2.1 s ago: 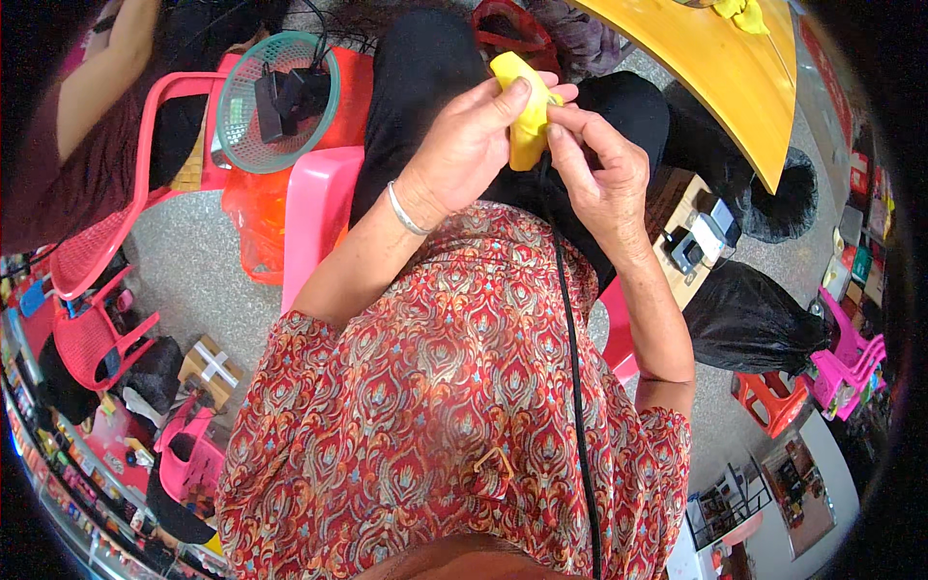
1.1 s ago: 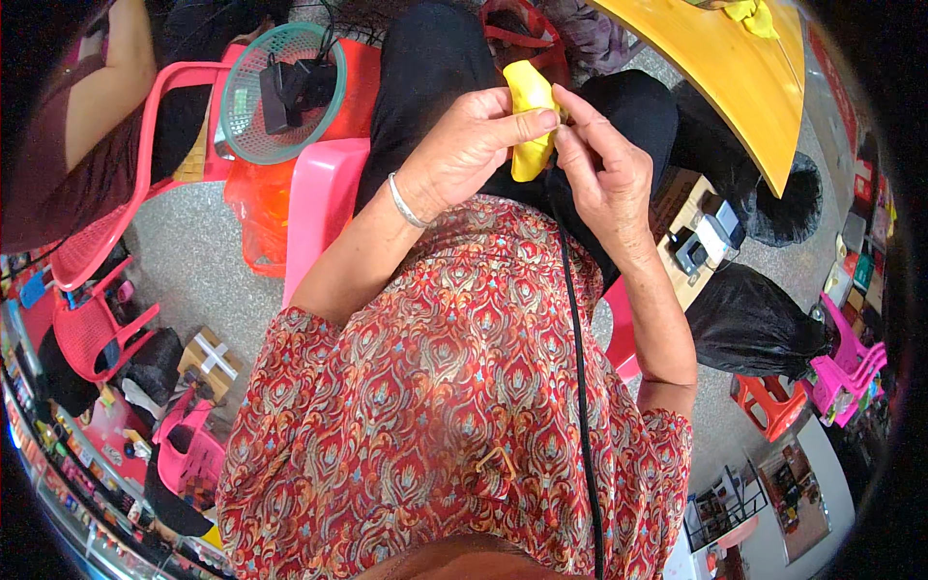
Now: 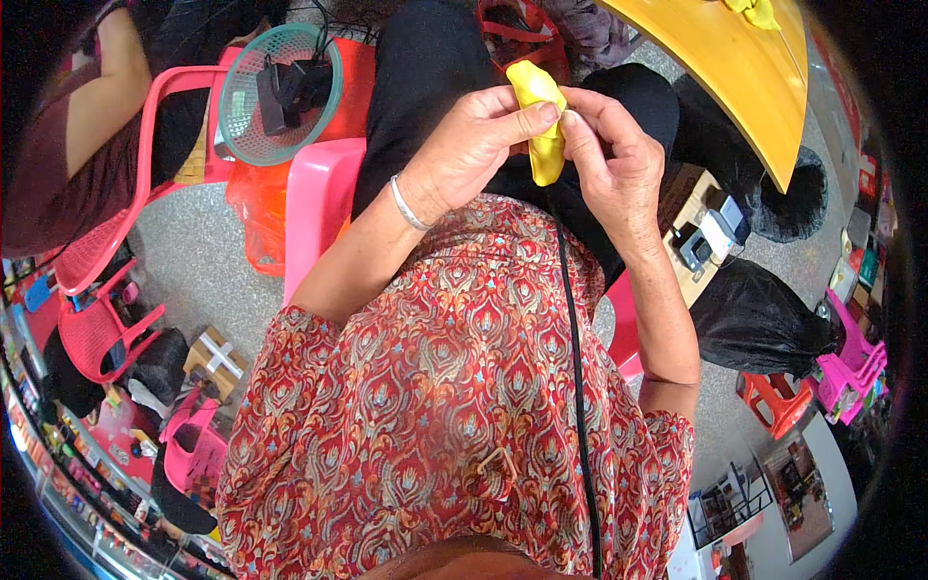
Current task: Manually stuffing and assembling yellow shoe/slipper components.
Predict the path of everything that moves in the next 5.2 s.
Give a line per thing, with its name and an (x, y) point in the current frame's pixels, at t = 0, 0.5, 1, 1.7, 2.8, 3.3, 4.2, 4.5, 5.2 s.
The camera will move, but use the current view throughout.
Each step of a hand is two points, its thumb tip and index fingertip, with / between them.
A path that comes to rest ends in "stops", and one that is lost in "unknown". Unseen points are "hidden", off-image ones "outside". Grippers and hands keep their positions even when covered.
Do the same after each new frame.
yellow stuffed fabric shoe piece: (541, 120) (526, 99) (529, 103) (535, 137) (527, 102) (536, 99) (538, 111) (525, 94) (538, 103)
thin yellow stuffing stick: (566, 113) (566, 106) (554, 114) (561, 138) (587, 114) (582, 117) (574, 118) (581, 117) hidden
left hand: (546, 103)/(562, 106) (517, 74)/(545, 70) (522, 72)/(552, 82) (549, 100)/(566, 135) (523, 86)/(557, 74) (522, 70)/(567, 67) (556, 100)/(569, 79) (508, 59)/(556, 63) (545, 84)/(574, 73)
right hand: (566, 117)/(562, 97) (570, 118)/(570, 98) (565, 128)/(566, 115) (574, 144)/(571, 121) (595, 130)/(584, 117) (579, 138)/(580, 124) (571, 126)/(566, 110) (581, 138)/(566, 103) (579, 166)/(553, 96)

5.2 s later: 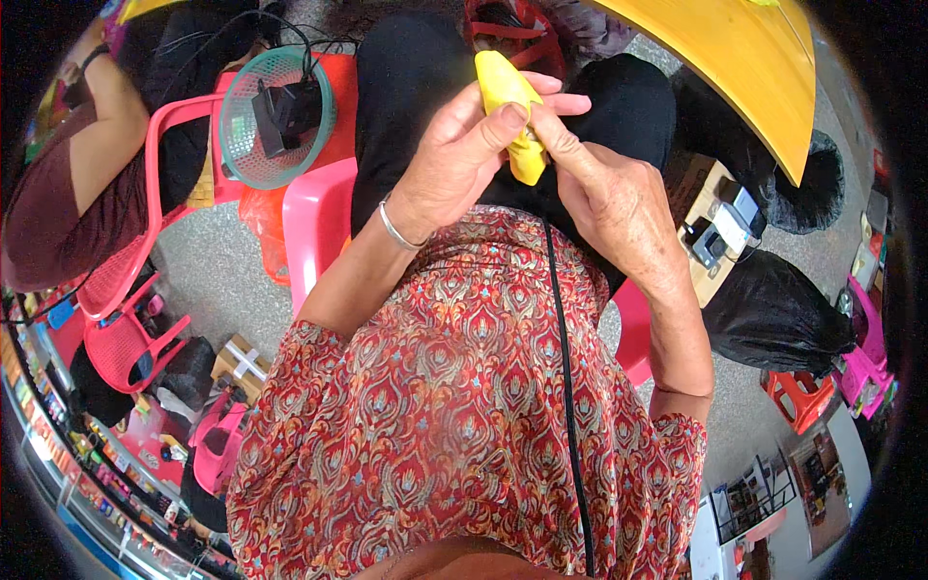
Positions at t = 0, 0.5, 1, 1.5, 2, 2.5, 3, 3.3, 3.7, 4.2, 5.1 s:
yellow stuffed fabric shoe piece: (515, 116) (511, 106) (503, 101) (508, 102) (499, 100) (511, 100) (511, 133) (520, 151) (525, 96) (516, 92) (511, 96)
thin yellow stuffing stick: hidden hidden (542, 152) (537, 158) (579, 127) (705, 14) (724, 30) stops
left hand: (513, 99)/(551, 79) (509, 74)/(550, 74) (480, 62)/(540, 66) (474, 51)/(549, 56) (496, 74)/(527, 52) (492, 60)/(550, 50) (473, 58)/(565, 87) (462, 59)/(578, 120) (513, 119)/(514, 74) (499, 108)/(500, 69) (495, 101)/(498, 73)
right hand: (568, 176)/(529, 107) (556, 170)/(521, 111) (553, 174)/(524, 102) (550, 171)/(514, 109) (583, 154)/(564, 91) (721, 32)/(719, 20) (599, 103)/(588, 63) (561, 128)/(559, 114) (569, 103)/(570, 95) (552, 134)/(565, 119) (538, 140)/(543, 113)

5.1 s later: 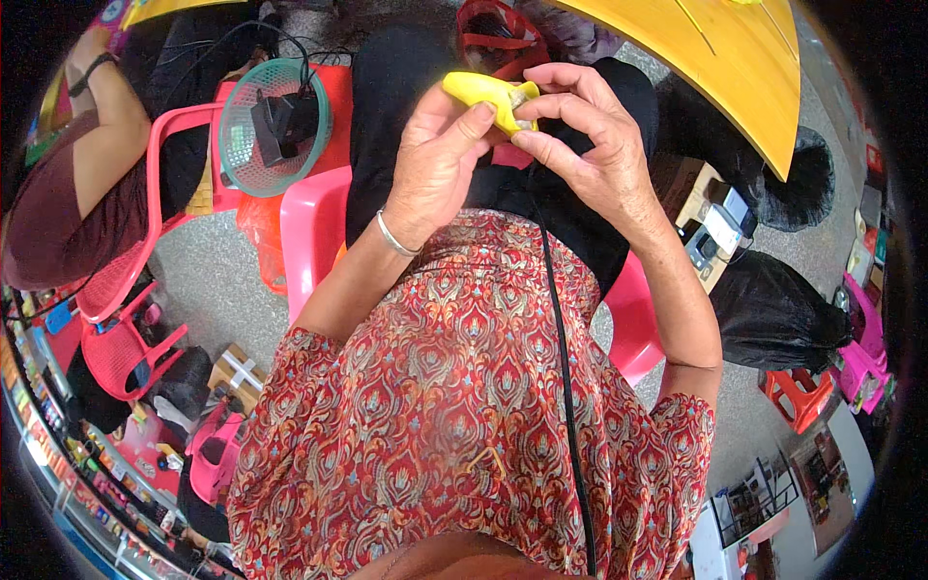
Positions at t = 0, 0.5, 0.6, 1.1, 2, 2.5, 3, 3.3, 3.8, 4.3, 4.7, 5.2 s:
yellow stuffed fabric shoe piece: (497, 101) (495, 96) (488, 93) (498, 98) (506, 103) (503, 105) (503, 109) (512, 114) (499, 106) (494, 105) (502, 103) (502, 123)
left hand: (482, 107)/(485, 80) (485, 102)/(483, 76) (472, 96)/(475, 73) (485, 101)/(491, 76) (513, 124)/(500, 86) (510, 126)/(498, 93) (510, 129)/(497, 96) (513, 132)/(505, 98) (477, 93)/(514, 80) (497, 102)/(521, 76) (508, 104)/(526, 64) (525, 123)/(545, 94)
right hand: (524, 143)/(528, 117) (536, 132)/(545, 118) (538, 132)/(545, 116) (516, 140)/(526, 119) (522, 130)/(531, 126) (530, 122)/(552, 121) (527, 135)/(533, 126) (534, 131)/(536, 127) (543, 122)/(542, 106) (517, 185)/(510, 121) (546, 140)/(538, 100) (522, 191)/(513, 117)

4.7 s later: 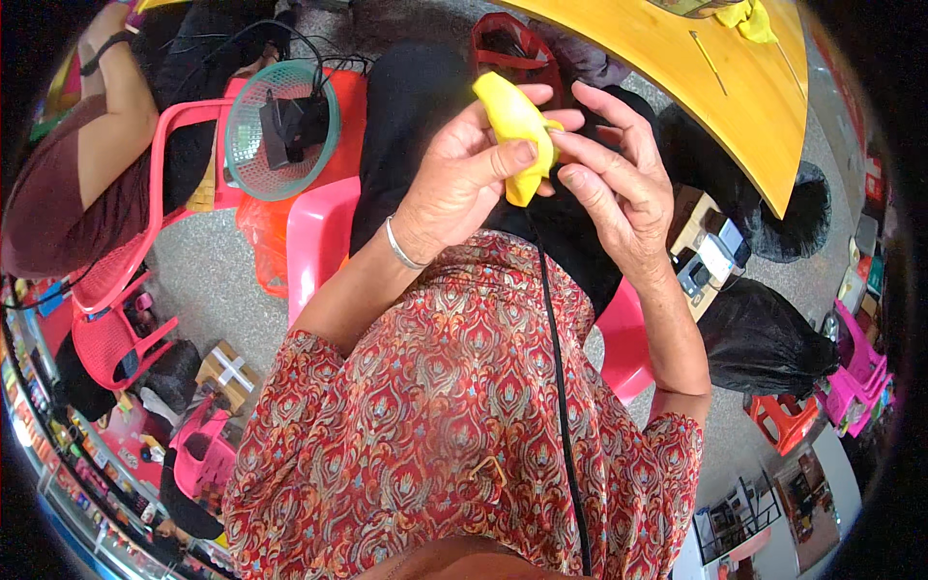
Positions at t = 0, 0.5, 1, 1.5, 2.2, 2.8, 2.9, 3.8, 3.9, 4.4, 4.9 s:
yellow stuffed fabric shoe piece: (521, 135) (519, 155) (519, 147) (526, 170) (547, 127) (524, 125) (523, 134) (529, 137) (527, 136) (536, 139) (539, 143)
left hand: (527, 138)/(547, 96) (542, 159)/(562, 128) (525, 130)/(560, 120) (525, 114)/(567, 149) (514, 142)/(528, 122) (517, 124)/(543, 92) (523, 130)/(553, 97) (523, 119)/(559, 95) (531, 130)/(557, 99) (539, 125)/(561, 103) (543, 140)/(567, 106)
right hand: (560, 175)/(556, 136) (532, 223)/(531, 150) (537, 213)/(530, 150) (585, 159)/(564, 130) (585, 122)/(566, 118) (551, 176)/(554, 130) (548, 185)/(548, 136) (541, 211)/(539, 138) (535, 220)/(533, 146) (566, 165)/(556, 128) (562, 166)/(571, 141)

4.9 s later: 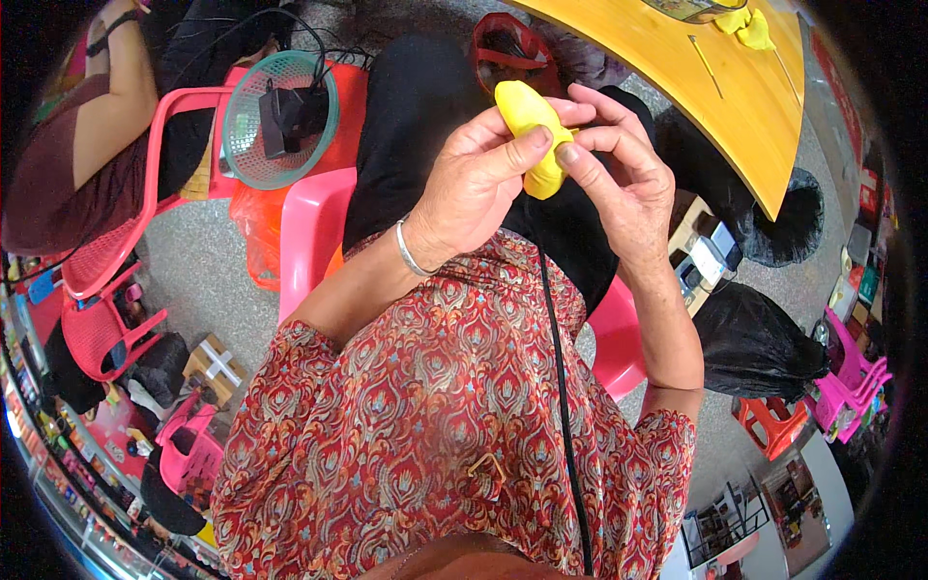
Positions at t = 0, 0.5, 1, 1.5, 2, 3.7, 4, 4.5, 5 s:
yellow stuffed fabric shoe piece: (538, 136) (547, 137) (547, 135) (545, 131) (541, 145) (532, 122) (535, 150) (522, 163) (521, 118)
left hand: (543, 132)/(566, 102) (547, 129)/(564, 101) (518, 107)/(557, 104) (551, 140)/(561, 103) (560, 164)/(564, 117) (535, 103)/(562, 95) (530, 107)/(560, 118) (496, 92)/(563, 132) (504, 112)/(530, 96)
right hand: (560, 159)/(570, 136) (559, 158)/(559, 131) (556, 147)/(556, 128) (561, 163)/(571, 134) (555, 207)/(549, 136) (534, 184)/(535, 121) (568, 161)/(558, 138) (555, 160)/(553, 133) (557, 150)/(560, 130)

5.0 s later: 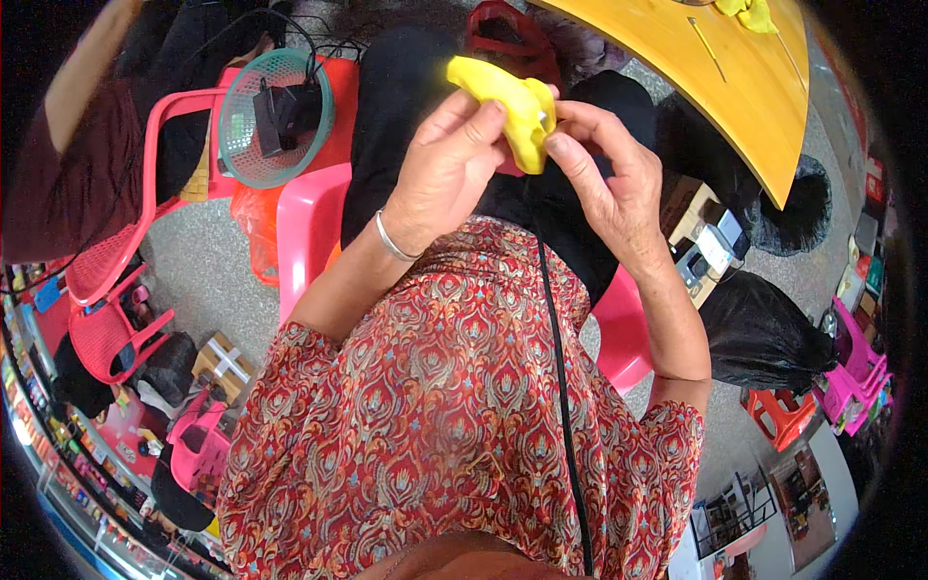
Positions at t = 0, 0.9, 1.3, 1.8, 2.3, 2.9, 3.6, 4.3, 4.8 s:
yellow stuffed fabric shoe piece: (515, 107) (517, 116) (514, 129) (527, 128) (528, 126) (530, 119) (534, 110) (539, 110) (533, 104)
left hand: (495, 101)/(523, 84) (515, 117)/(541, 87) (536, 136)/(550, 105) (499, 90)/(551, 88) (512, 93)/(561, 90) (489, 82)/(554, 80) (518, 101)/(535, 78) (537, 101)/(545, 85) (512, 81)/(530, 78)
right hand: (553, 139)/(556, 118) (542, 172)/(542, 122) (538, 194)/(528, 132) (545, 172)/(546, 123) (539, 177)/(535, 127) (559, 150)/(562, 136) (559, 122)/(568, 84) (565, 113)/(568, 77) (561, 122)/(552, 105)

